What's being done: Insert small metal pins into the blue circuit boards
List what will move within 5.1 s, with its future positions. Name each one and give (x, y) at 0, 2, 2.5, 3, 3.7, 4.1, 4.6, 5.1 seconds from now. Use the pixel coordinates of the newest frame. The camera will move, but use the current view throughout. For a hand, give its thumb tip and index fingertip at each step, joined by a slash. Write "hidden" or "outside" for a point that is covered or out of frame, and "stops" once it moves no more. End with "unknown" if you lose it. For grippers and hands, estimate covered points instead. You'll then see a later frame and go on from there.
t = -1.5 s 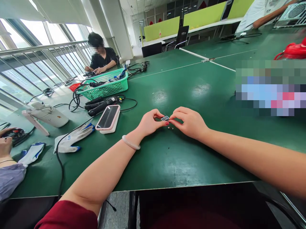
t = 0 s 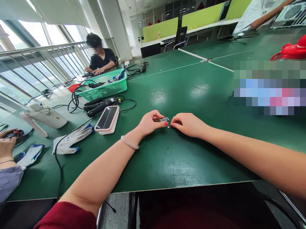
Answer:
left hand: (169, 125)/(162, 119) (131, 115)/(133, 114) (132, 111)/(135, 110) (169, 119)/(172, 116) (161, 122)/(166, 117) (169, 127)/(173, 118) (170, 126)/(172, 118) (172, 128)/(173, 116)
right hand: (171, 125)/(173, 128) (171, 120)/(173, 121) (172, 119)/(172, 122) (168, 128)/(165, 125) (169, 128)/(169, 130) (171, 120)/(172, 124) stops

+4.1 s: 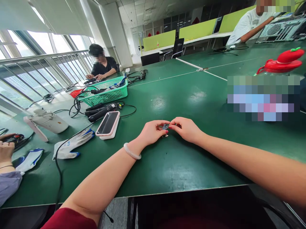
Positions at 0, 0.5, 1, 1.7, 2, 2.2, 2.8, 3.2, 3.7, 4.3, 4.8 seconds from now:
small blue circuit board: (165, 127) (166, 126) (167, 126) (158, 124) (158, 124) (159, 124) (163, 126) (165, 129) (160, 125) (164, 130) (162, 128)
left hand: (167, 132)/(171, 124) (169, 132)/(170, 123) (170, 133)/(171, 122) (161, 128)/(163, 123) (161, 127)/(162, 124) (162, 127)/(162, 124) (164, 130)/(167, 124) (169, 134)/(168, 128) (162, 130)/(159, 125) (168, 135)/(163, 130) (165, 132)/(161, 128)
right hand: (170, 126)/(170, 129) (170, 125)/(170, 129) (169, 126)/(171, 129) (168, 133)/(169, 135) (171, 131)/(169, 134) (168, 135)/(168, 137) (168, 131)/(169, 132) (169, 129)/(169, 131) (167, 133)/(167, 133) (169, 128)/(168, 131) (170, 132)/(170, 132)

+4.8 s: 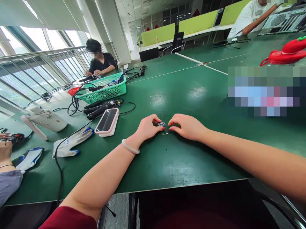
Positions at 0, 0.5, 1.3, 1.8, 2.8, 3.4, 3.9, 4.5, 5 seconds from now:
small silver metal pin piece: (165, 134) (165, 134) (165, 134) (168, 134) hidden (170, 126) hidden hidden hidden
left hand: (164, 129)/(160, 125) (167, 130)/(160, 126) (166, 125)/(160, 121) (167, 126)/(161, 121) (166, 127)/(160, 122) (167, 128)/(161, 123) (170, 132)/(163, 126) (169, 125)/(168, 121) (133, 118)/(136, 115)
right hand: (170, 128)/(169, 128) (171, 124)/(168, 126) (170, 123)/(166, 119) (168, 131)/(169, 135) (170, 132)/(168, 135) (174, 123)/(174, 127) (171, 122)/(168, 126) (166, 126)/(169, 125) (172, 119)/(173, 121)

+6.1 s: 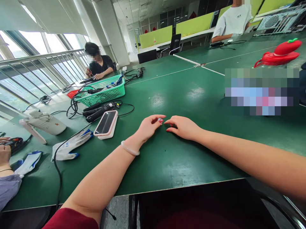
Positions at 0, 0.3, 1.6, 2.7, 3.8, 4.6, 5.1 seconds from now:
small blue circuit board: (160, 120) (161, 122) (166, 122) (159, 122) (162, 126) stops
left hand: (161, 120)/(163, 117) (164, 122)/(166, 119) (167, 126)/(170, 119) (162, 124)/(161, 119) (165, 130)/(160, 125) stops
right hand: (167, 129)/(165, 127) (167, 130)/(165, 130) (169, 121)/(169, 124) (172, 123)/(170, 126) (171, 127)/(172, 130) (170, 127)/(168, 130) (171, 125)/(170, 129)

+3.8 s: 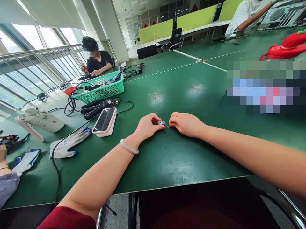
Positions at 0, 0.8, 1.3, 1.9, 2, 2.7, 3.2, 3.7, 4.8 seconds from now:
small blue circuit board: (162, 123) (161, 123) (162, 124) (163, 125) (164, 125) (158, 117) (163, 120) (161, 118) (164, 123)
left hand: (165, 127)/(160, 122) (165, 128)/(160, 123) (166, 129)/(161, 124) (168, 131)/(161, 126) (168, 131)/(162, 126) (162, 121)/(157, 118) (167, 124)/(160, 120) (165, 122)/(159, 119) (169, 128)/(162, 123)
right hand: (171, 124)/(172, 127) (170, 125)/(168, 127) (171, 122)/(170, 126) (170, 122)/(170, 126) (169, 122)/(168, 125) (165, 131)/(164, 131) (168, 120)/(167, 120) (173, 122)/(173, 121) (170, 121)/(168, 124)

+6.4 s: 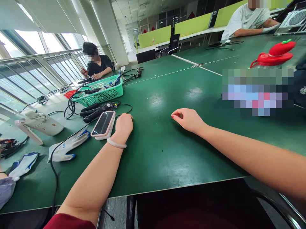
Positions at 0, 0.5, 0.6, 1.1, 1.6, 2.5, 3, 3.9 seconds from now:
left hand: (127, 122)/(132, 119) (134, 118)/(137, 116) (137, 118)/(140, 116) (155, 119)/(159, 119) (154, 121)/(159, 120) (165, 128)/(164, 123) (160, 123)/(161, 121) (165, 128)/(160, 124)
right hand: (173, 116)/(173, 119) (171, 121)/(170, 122) (168, 124)/(168, 124) (165, 129)/(161, 126) (162, 132)/(162, 131) (165, 123)/(163, 126) (165, 129)/(167, 130) (167, 122)/(166, 127)

